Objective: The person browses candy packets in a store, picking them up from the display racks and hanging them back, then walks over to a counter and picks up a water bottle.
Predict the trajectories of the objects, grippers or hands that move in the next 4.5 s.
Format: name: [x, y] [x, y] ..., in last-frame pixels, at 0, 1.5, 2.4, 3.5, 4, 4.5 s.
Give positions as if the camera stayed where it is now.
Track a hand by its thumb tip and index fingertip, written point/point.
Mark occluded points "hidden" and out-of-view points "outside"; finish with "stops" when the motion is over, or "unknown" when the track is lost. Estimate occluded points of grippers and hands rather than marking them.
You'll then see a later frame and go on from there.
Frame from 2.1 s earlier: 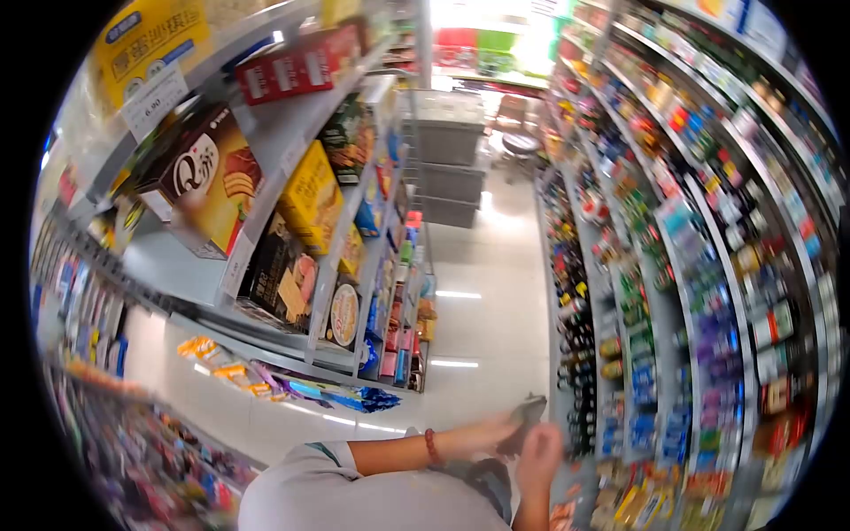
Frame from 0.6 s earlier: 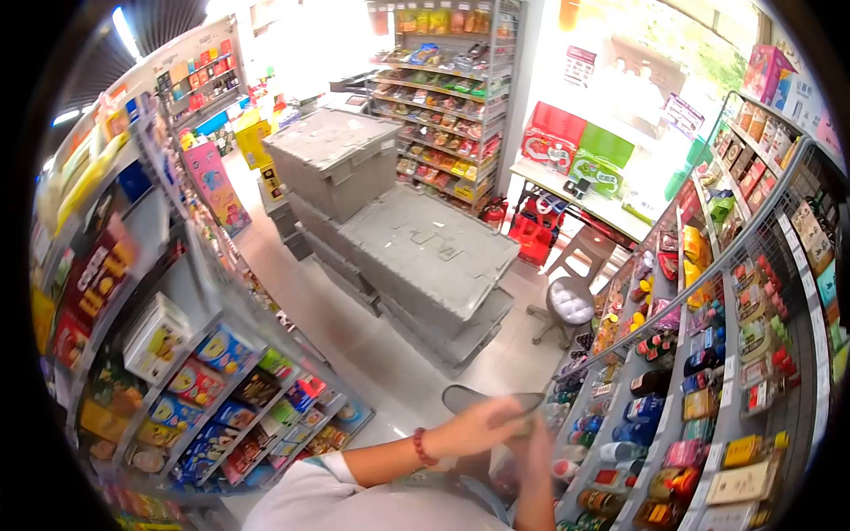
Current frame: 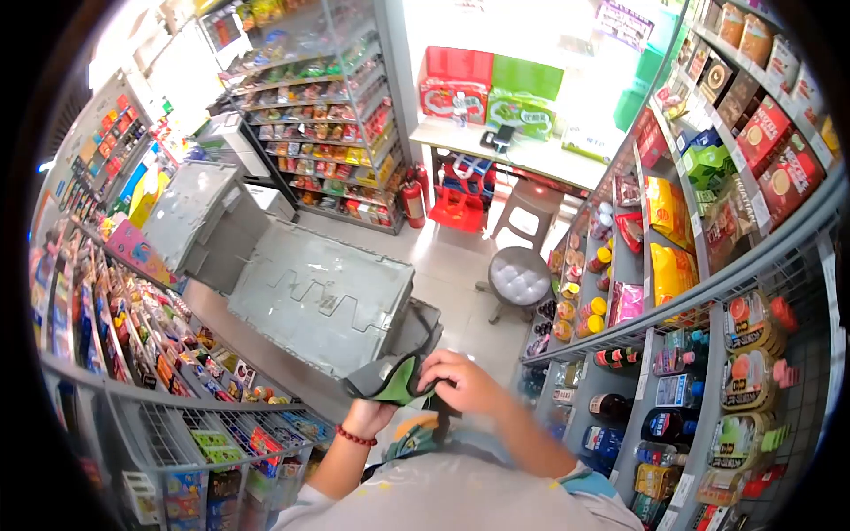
green and black fabric eye mask: [388, 380] [555, 174] [578, 155] stops
clear plastic water bottle: [461, 114] [461, 114] [469, 102] [557, 127] [541, 94] [527, 100]
white bottle cap: [461, 102] [461, 102] [471, 91] hidden hidden [549, 78]
left hand: [383, 368]/[402, 361] [478, 132]/[471, 137] [477, 100]/[466, 93] [556, 127]/[558, 116] [524, 85]/[552, 96] [519, 100]/[543, 107]
right hand: [441, 385]/[424, 383] [565, 156]/[556, 158] [540, 120]/[540, 128] [579, 111]/[584, 122] [555, 79]/[566, 81] [547, 81]/[552, 83]

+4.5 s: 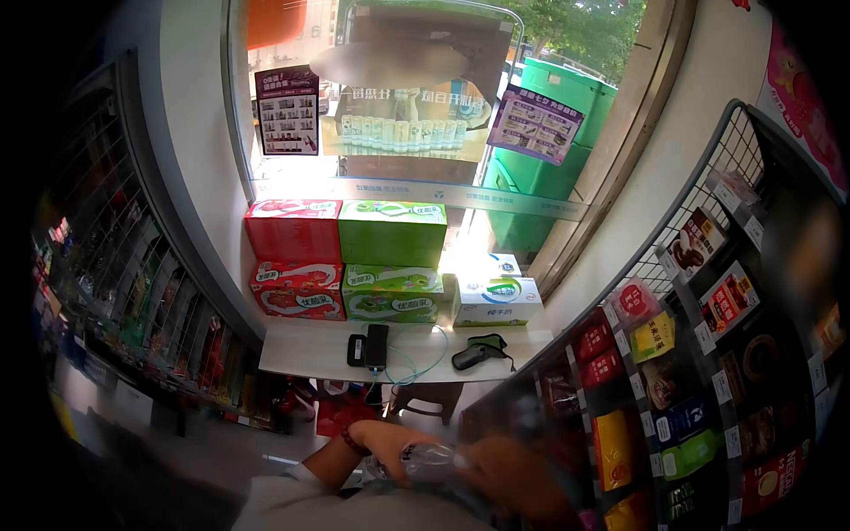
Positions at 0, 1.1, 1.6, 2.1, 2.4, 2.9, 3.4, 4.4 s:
clear plastic water bottle: [420, 463] [437, 460] [475, 423] [522, 435] [532, 436] outside hidden [550, 517]
white bottle cap: [461, 459] [488, 459] hidden hidden hidden hidden hidden hidden
left hand: [408, 486]/[450, 465] [426, 485]/[463, 466] [465, 465]/[501, 409] [527, 442]/[544, 388] [535, 397]/[559, 388] [578, 401]/[613, 416] [636, 428]/[701, 480] [509, 460]/[553, 395]
right hand: [459, 475]/[465, 457] [483, 470]/[484, 450] [505, 455]/[503, 440] [479, 477]/[474, 469] [475, 490]/[480, 473] [473, 484]/[472, 474] [574, 393]/[574, 377] [506, 452]/[504, 439]

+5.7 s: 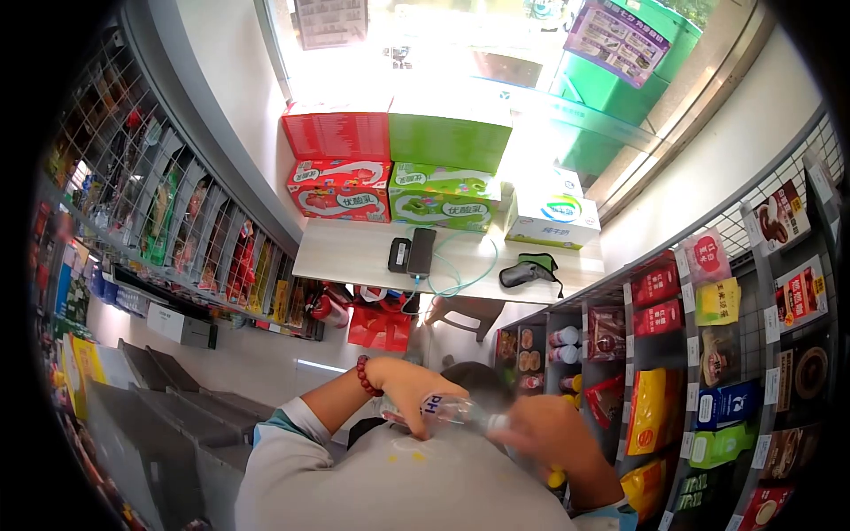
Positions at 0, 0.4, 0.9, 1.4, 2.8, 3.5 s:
clear plastic water bottle: [440, 409] [448, 404] [446, 401] [439, 395] [408, 326] [373, 258]
white bottle cap: [498, 425] [509, 418] [504, 419] [498, 404] hidden [375, 246]
left hand: [427, 440]/[466, 417] [437, 433]/[474, 410] [434, 432]/[469, 409] [429, 424]/[461, 399] [399, 350]/[425, 328] [386, 269]/[376, 248]
right hand: [495, 433]/[517, 426] [508, 419]/[529, 420] [504, 433]/[523, 424] [493, 396]/[503, 385] [455, 317]/[449, 304] [465, 325]/[463, 339]

